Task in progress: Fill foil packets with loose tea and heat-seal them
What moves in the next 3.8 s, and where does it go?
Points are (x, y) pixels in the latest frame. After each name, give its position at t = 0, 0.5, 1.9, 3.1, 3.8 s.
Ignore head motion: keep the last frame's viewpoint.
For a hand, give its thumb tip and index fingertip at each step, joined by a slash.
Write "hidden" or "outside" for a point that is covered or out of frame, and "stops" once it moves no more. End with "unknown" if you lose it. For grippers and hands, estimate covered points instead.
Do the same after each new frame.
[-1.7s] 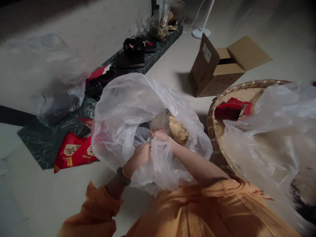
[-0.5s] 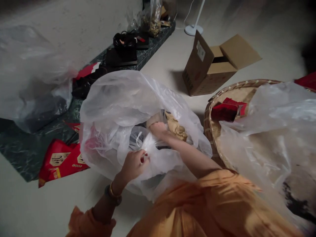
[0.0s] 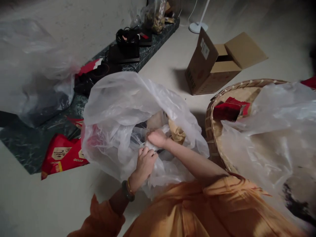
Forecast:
large translucent plastic tea sack: (141, 134) (143, 136) (148, 140) (151, 140) (150, 138)
left hand: (153, 157)/(154, 160) (139, 150)/(137, 154) (136, 142)/(138, 144) (134, 156)/(136, 152) (154, 152)/(157, 152)

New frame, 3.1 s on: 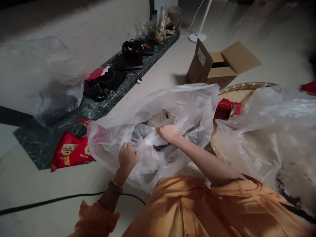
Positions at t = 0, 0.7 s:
left hand: (135, 151)/(136, 148) (153, 148)/(156, 148)
right hand: (159, 132)/(160, 133) (158, 119)/(159, 121)

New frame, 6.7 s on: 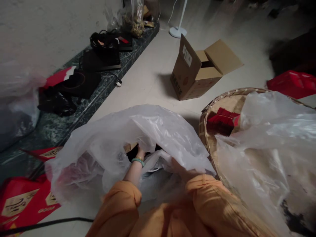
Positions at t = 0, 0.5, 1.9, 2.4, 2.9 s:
translucent plastic tray liner: (271, 155) (271, 155) (271, 155) (271, 155) (283, 167)
clump of dark tea leaves: hidden (144, 155) hidden outside (274, 180)

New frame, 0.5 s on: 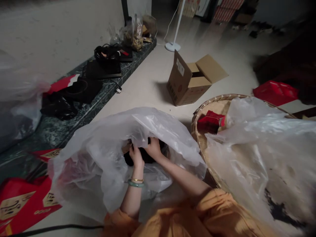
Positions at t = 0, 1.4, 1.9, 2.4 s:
translucent plastic tray liner: (262, 158) (262, 158) (262, 158) (269, 163)
clump of dark tea leaves: (143, 153) outside (297, 189) (254, 168)
left hand: (135, 142)/(135, 139) outside (301, 176)/(286, 157) (232, 181)/(219, 151)

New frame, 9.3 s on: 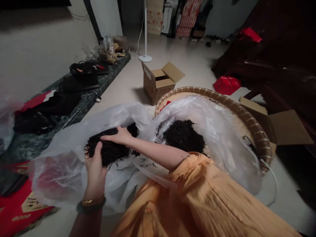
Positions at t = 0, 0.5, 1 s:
translucent plastic tray liner: (202, 138) (202, 138) (196, 146)
clump of dark tea leaves: (106, 147) (187, 133) (181, 143)
left hand: (104, 144)/(97, 141) (191, 128)/(176, 119) (181, 117)/(174, 104)
right hand: (102, 139)/(114, 130) (190, 120)/(188, 116) (185, 153)/(187, 128)

